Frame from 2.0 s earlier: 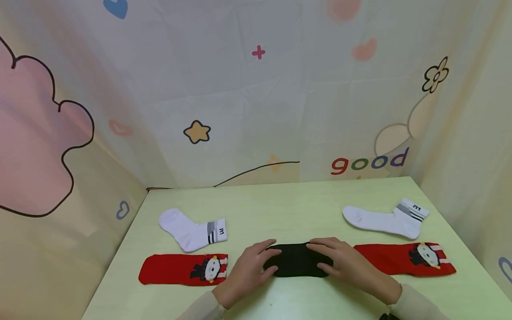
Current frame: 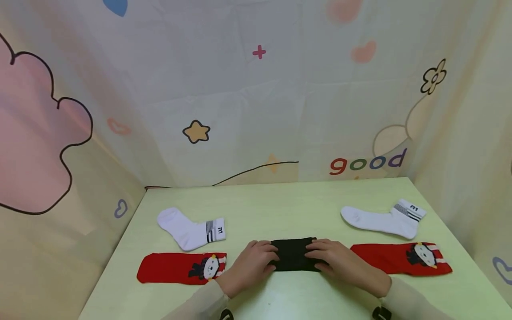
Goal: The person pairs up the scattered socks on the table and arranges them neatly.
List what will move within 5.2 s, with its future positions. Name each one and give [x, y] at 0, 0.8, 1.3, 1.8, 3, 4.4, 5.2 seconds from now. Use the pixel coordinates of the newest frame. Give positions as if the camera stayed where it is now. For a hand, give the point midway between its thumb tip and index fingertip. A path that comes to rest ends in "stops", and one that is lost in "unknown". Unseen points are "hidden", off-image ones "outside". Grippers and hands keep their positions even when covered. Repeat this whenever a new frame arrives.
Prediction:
black ankle socks: [294, 254] [292, 236] [292, 224] [290, 216] [286, 198] [285, 190] [286, 191]
left hand: [278, 257] [277, 240] [276, 228] [276, 219] [271, 201] [278, 195] [277, 194]
right hand: [310, 255] [307, 236] [305, 226] [304, 217] [300, 201] [297, 196] [290, 194]

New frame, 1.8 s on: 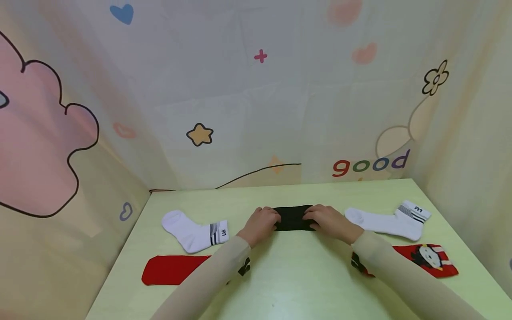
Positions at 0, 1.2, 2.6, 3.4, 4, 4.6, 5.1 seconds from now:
black ankle socks: [294, 218] [289, 200] [288, 192] stops
left hand: [279, 221] [274, 203] [281, 198] [280, 196] [260, 194] [233, 196] [208, 203]
right hand: [307, 219] [303, 203] [300, 198] [293, 196] [280, 199] [263, 204] [250, 207]

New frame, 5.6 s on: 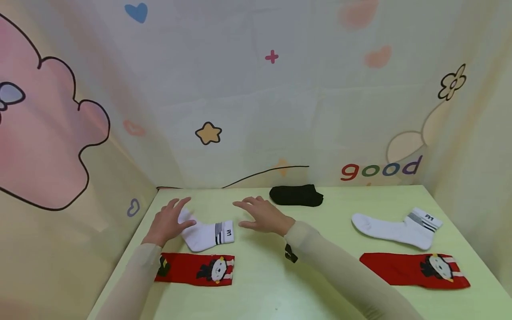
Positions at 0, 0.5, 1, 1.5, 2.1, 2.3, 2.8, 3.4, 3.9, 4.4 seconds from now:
left hand: [200, 207] [191, 209] [190, 212] stops
right hand: [241, 211] [230, 216] [223, 221] [218, 226] [219, 230] stops

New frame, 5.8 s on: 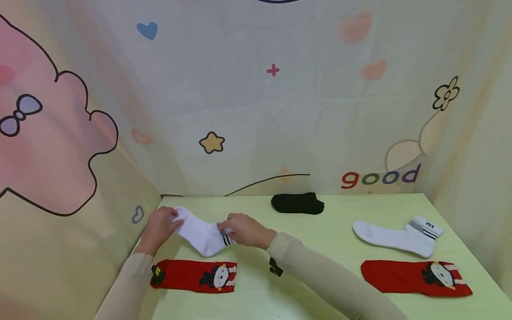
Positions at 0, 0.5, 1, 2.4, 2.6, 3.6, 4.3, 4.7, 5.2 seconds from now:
white sock with striped cuff: [204, 236] [207, 233] [212, 230] [239, 229] [242, 229] [269, 239] [285, 245] [292, 251] [299, 260]
left hand: [188, 216] [190, 213] [192, 212] [212, 212] [215, 213] [238, 222] [252, 229] [259, 234] [266, 242]
right hand: [229, 229] [233, 225] [237, 223] [267, 218] [272, 217] [297, 225] [311, 232] [317, 235] [324, 241]

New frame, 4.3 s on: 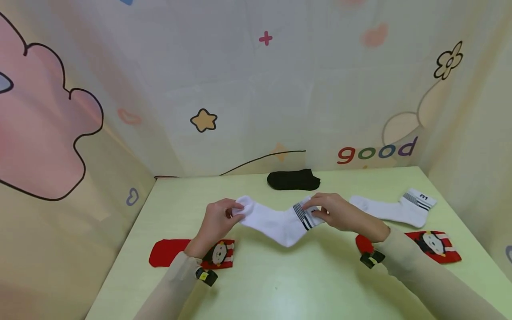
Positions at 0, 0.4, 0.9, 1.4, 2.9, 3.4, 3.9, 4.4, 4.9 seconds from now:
white sock with striped cuff: [281, 224] [289, 228] [296, 236] [303, 242] [305, 243] [304, 242] [304, 243] [306, 247] [306, 247]
left hand: [248, 209] [255, 214] [262, 221] [266, 227] [267, 231] [267, 232] [267, 232] [269, 225] [288, 211]
right hand: [307, 210] [313, 213] [319, 218] [322, 224] [326, 231] [326, 231] [326, 231] [331, 224] [343, 206]

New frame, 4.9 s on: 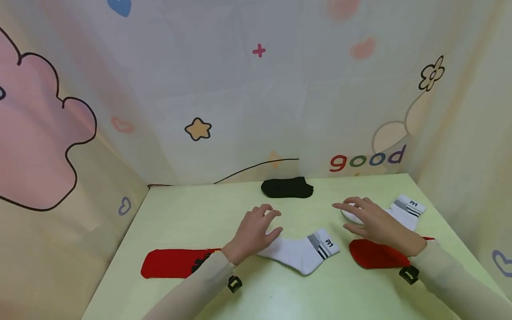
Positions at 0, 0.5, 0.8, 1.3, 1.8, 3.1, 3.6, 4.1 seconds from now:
left hand: [282, 218] [307, 206] [316, 202] [331, 195] [340, 196] [355, 205] stops
right hand: [336, 213] [353, 198] [362, 192] [374, 190] [386, 192] [392, 203] unknown

